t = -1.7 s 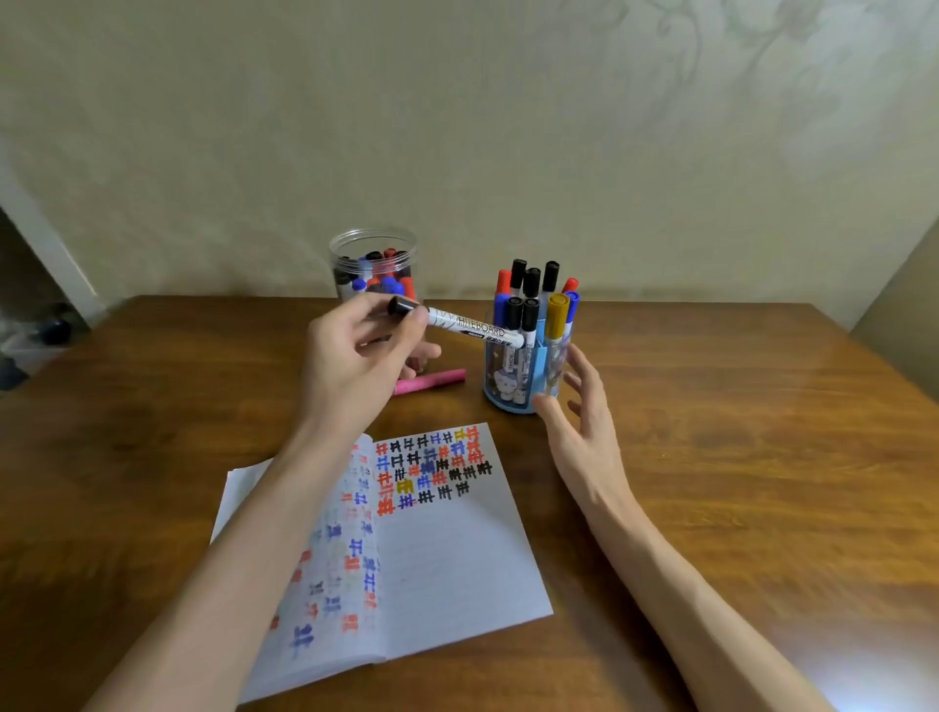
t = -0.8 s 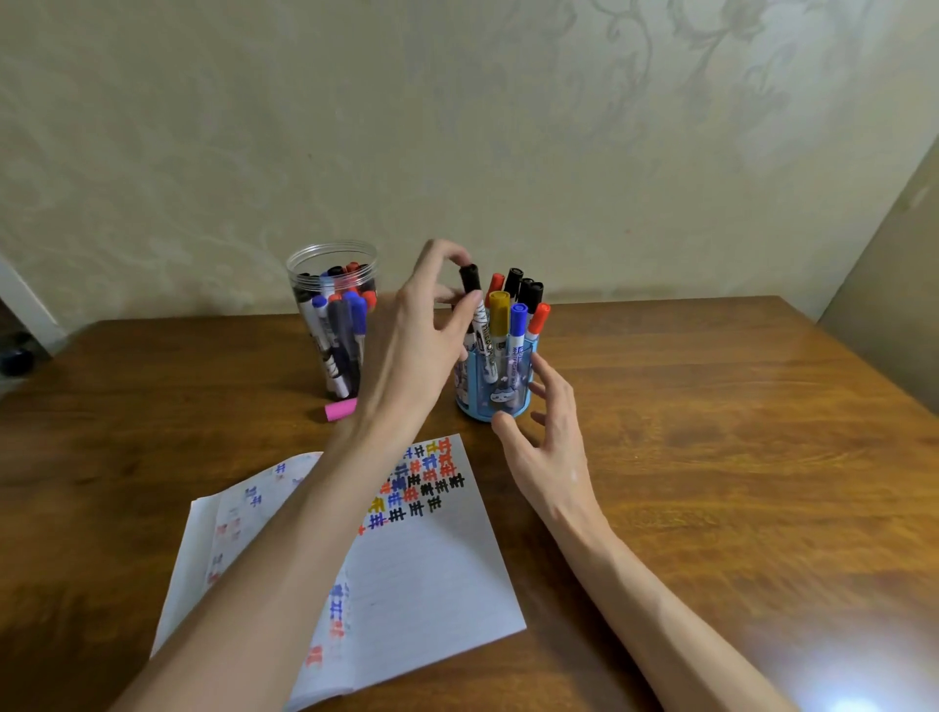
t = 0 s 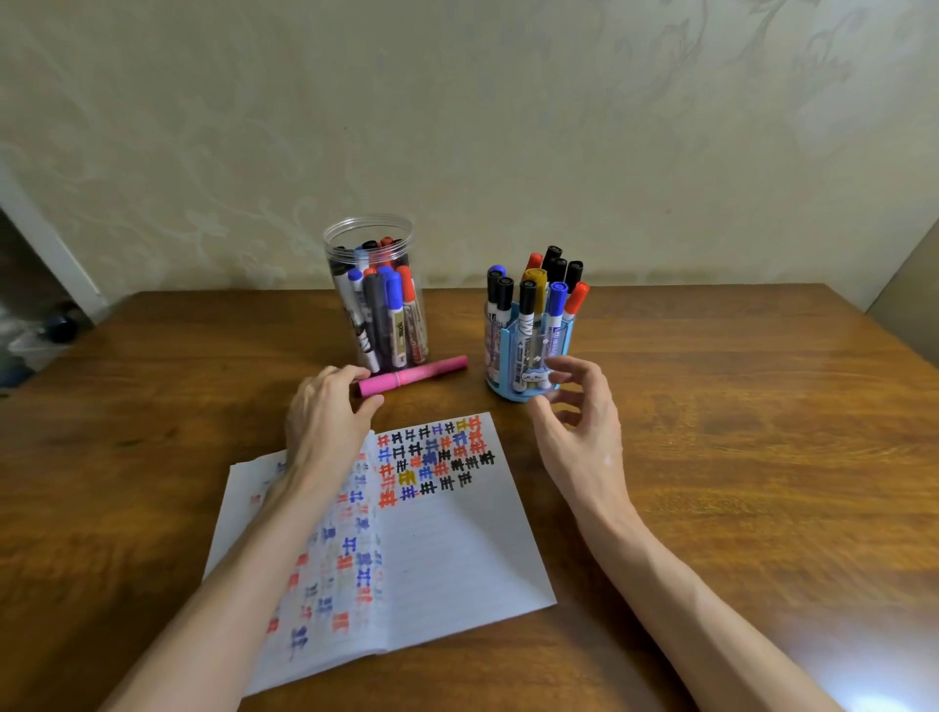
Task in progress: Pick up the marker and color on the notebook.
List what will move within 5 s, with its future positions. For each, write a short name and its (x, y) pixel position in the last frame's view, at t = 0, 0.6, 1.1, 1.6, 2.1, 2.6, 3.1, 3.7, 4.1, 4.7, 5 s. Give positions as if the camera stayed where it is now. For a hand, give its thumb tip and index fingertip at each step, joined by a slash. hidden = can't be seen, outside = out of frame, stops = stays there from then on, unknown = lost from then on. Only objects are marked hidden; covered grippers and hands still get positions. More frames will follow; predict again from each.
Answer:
pink marker: (412, 376) (476, 420) (475, 425) (476, 423) (467, 428) (467, 427) (514, 406) (521, 420) (515, 422) stops
left hand: (379, 393)/(362, 369) (431, 442)/(438, 417) (453, 460)/(452, 457) (442, 453)/(431, 485) (443, 457)/(445, 469) (432, 455)/(445, 481) (408, 439)/(418, 463) (414, 441)/(423, 447) (412, 443)/(422, 438) (417, 448)/(421, 443) (417, 450)/(421, 445)
right hand: (535, 394)/(549, 361) (481, 403)/(477, 418) (471, 415)/(469, 439) (467, 421)/(465, 440) (459, 423)/(458, 441) (456, 429)/(455, 442) (501, 401)/(498, 407) (504, 426)/(506, 431) (499, 432)/(497, 439) (496, 432)/(501, 445) (492, 436)/(497, 448)

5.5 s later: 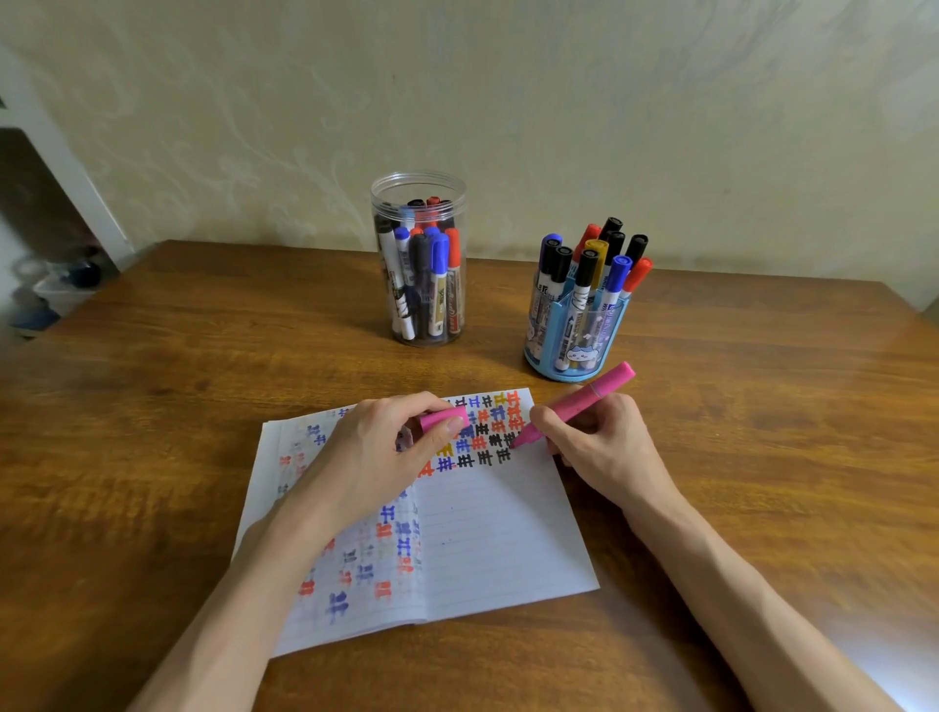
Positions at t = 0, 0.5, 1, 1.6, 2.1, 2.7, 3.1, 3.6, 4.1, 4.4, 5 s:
pink marker: (575, 402) (578, 401) (581, 400) (521, 414) (503, 418) (495, 415) (502, 414) (490, 416) (385, 421) (159, 498) outside
left hand: (461, 422)/(462, 419) (462, 425)/(463, 413) (463, 442)/(466, 405) (469, 441)/(471, 411) (453, 420)/(463, 393) (456, 416)/(458, 393) (456, 410)/(463, 392) (459, 411)/(454, 386) (376, 383)/(371, 344) (164, 448)/(153, 397) outside
right hand: (536, 409)/(538, 422) (540, 409)/(542, 422) (540, 412)/(543, 426) (515, 410)/(503, 402) (520, 426)/(511, 416) (507, 425)/(500, 414) (510, 419)/(506, 411) (501, 427)/(499, 410) (419, 456)/(395, 427) (329, 486)/(281, 460) (88, 590)/(32, 594)

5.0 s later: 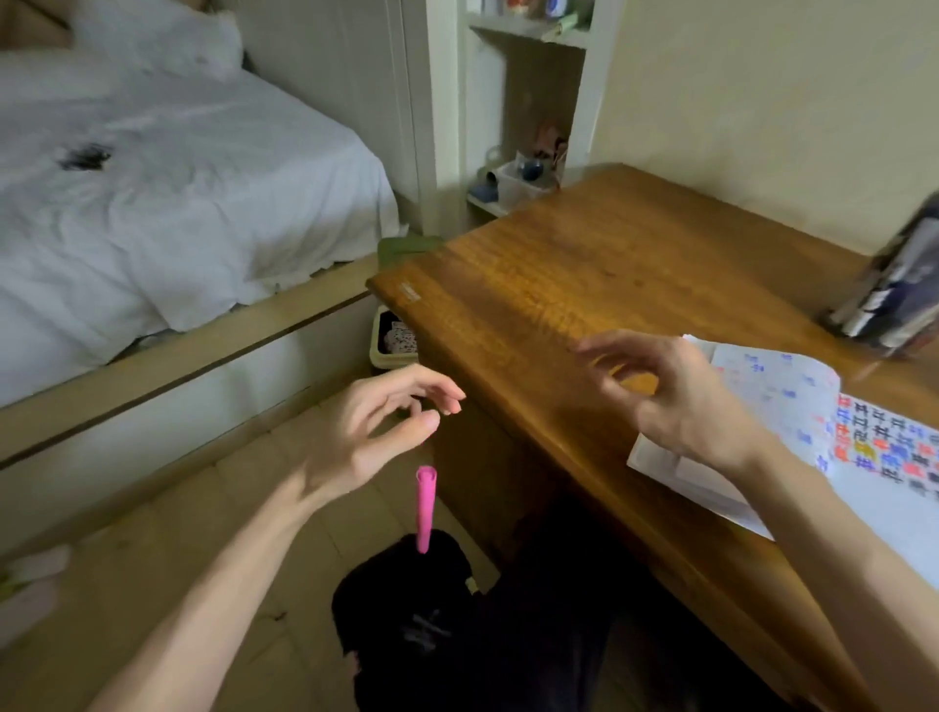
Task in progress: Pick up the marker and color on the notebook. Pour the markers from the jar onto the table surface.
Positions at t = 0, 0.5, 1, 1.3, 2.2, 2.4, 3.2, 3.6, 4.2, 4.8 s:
clear plastic jar: (895, 286) (895, 286) (895, 286) (895, 286) (895, 286) (909, 267) outside outside outside outside
bunch of assorted markers: (895, 291) (895, 291) (895, 291) (895, 291) (895, 291) (913, 276) outside outside outside outside
left hand: (440, 414)/(456, 394) (592, 388)/(607, 380) (911, 363)/(929, 352) outside outside/(879, 232) outside/(880, 228) outside/(936, 251) outside/(925, 241) outside/(886, 280) outside/(893, 290)
right hand: (598, 371)/(575, 354) (710, 390)/(681, 368) outside outside outside outside outside outside outside outside

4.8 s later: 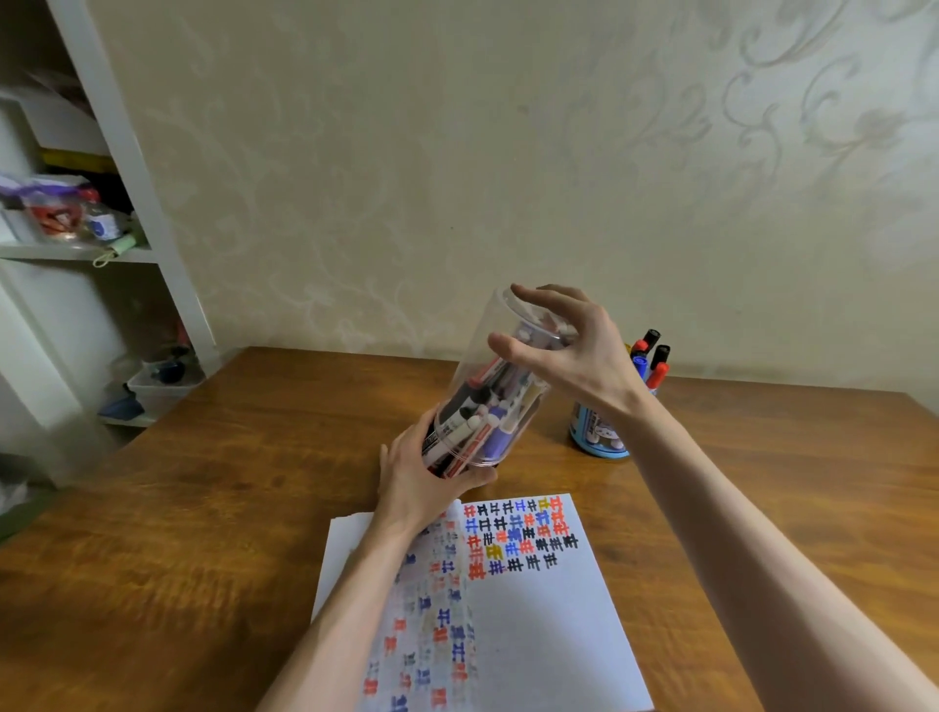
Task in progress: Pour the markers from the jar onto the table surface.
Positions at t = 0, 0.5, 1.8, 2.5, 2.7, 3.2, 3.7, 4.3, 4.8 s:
clear plastic jar: (502, 382) (553, 367) (522, 344) (512, 355) (512, 363) (527, 392) (468, 395) (335, 423) (335, 425)
bunch of assorted markers: (481, 415) (505, 424) (491, 436) (472, 431) stops
all-black marker: hidden (522, 461) (521, 480) stops
left hand: (498, 462)/(453, 406) (495, 469)/(459, 421) (499, 461)/(441, 392) (492, 452)/(461, 402) (478, 446)/(464, 419) (480, 442)/(415, 373) (495, 439)/(435, 367) (367, 454)/(301, 391) (342, 431)/(234, 382)
right hand: (501, 337)/(514, 286) (554, 318)/(567, 270) (533, 307)/(562, 259) (543, 320)/(571, 272) (539, 329)/(567, 281) (581, 381)/(614, 327) (502, 486)/(529, 402) (488, 480)/(500, 420) (521, 486)/(520, 464)

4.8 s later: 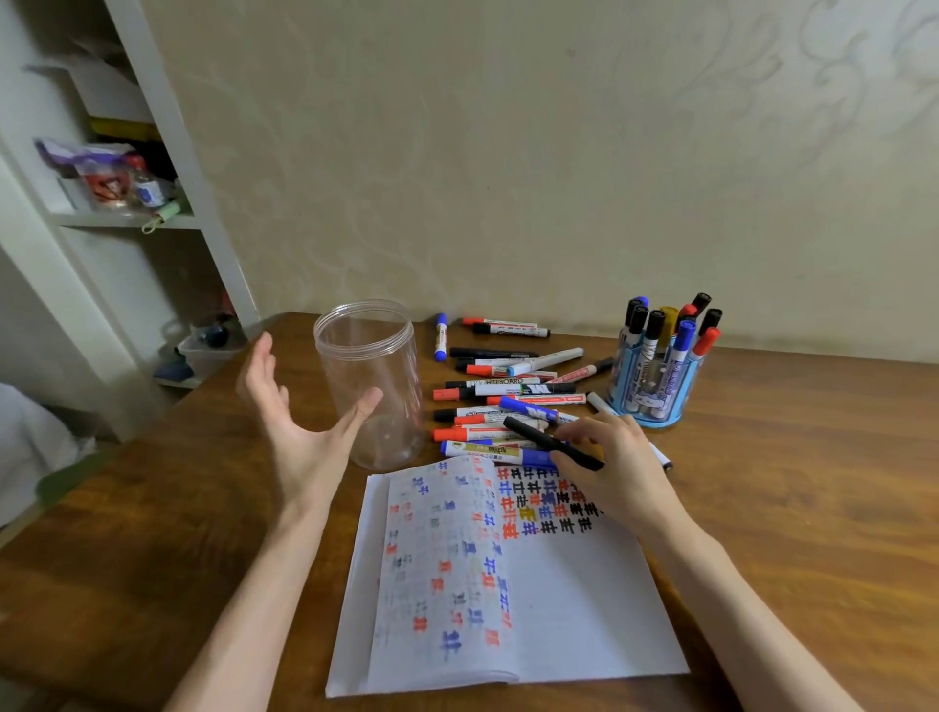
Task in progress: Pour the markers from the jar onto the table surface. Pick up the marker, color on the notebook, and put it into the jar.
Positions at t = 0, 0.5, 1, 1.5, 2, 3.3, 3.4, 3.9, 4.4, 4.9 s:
all-black marker: (553, 443) (562, 436) (536, 435) (593, 427) (653, 415) (643, 476) stops
left hand: (379, 389)/(276, 340) (480, 423)/(457, 388) (524, 428)/(511, 381) (561, 462)/(560, 472) (550, 477)/(547, 489) (564, 492)/(559, 477) (563, 492)/(558, 477) (560, 494)/(558, 472) (559, 492)/(559, 469) (563, 498)/(560, 476)
right hand: (556, 451)/(555, 430) (565, 445)/(559, 425) (550, 463)/(546, 447) (568, 431)/(562, 428) (619, 413)/(617, 419) (602, 487)/(604, 495) (600, 489)/(604, 497) (597, 489)/(603, 496) (597, 495)/(602, 503) (598, 497)/(604, 504)

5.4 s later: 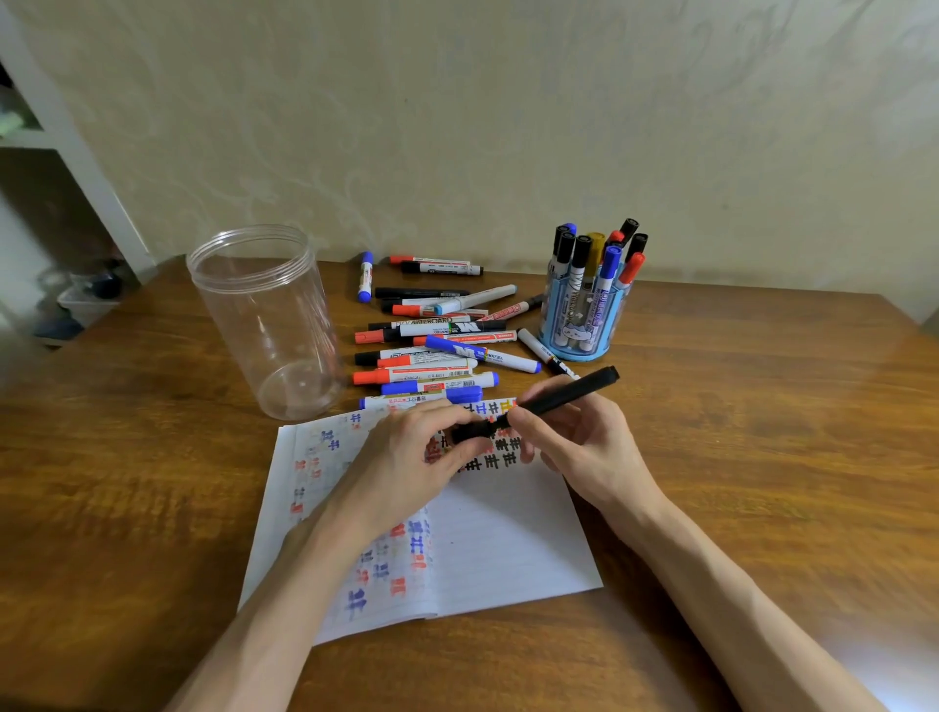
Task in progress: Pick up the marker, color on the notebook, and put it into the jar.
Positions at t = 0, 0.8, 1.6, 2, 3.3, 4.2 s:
all-black marker: (540, 404) (509, 415) (387, 454) outside hidden hidden
left hand: (488, 442)/(492, 420) (471, 435)/(477, 413) (373, 433)/(371, 417) outside (451, 411)/(465, 402) (482, 407)/(486, 375)
right hand: (516, 414)/(520, 409) (526, 409)/(506, 409) (448, 467)/(440, 451) (194, 539)/(163, 525) (533, 413)/(522, 393) (558, 371)/(574, 354)

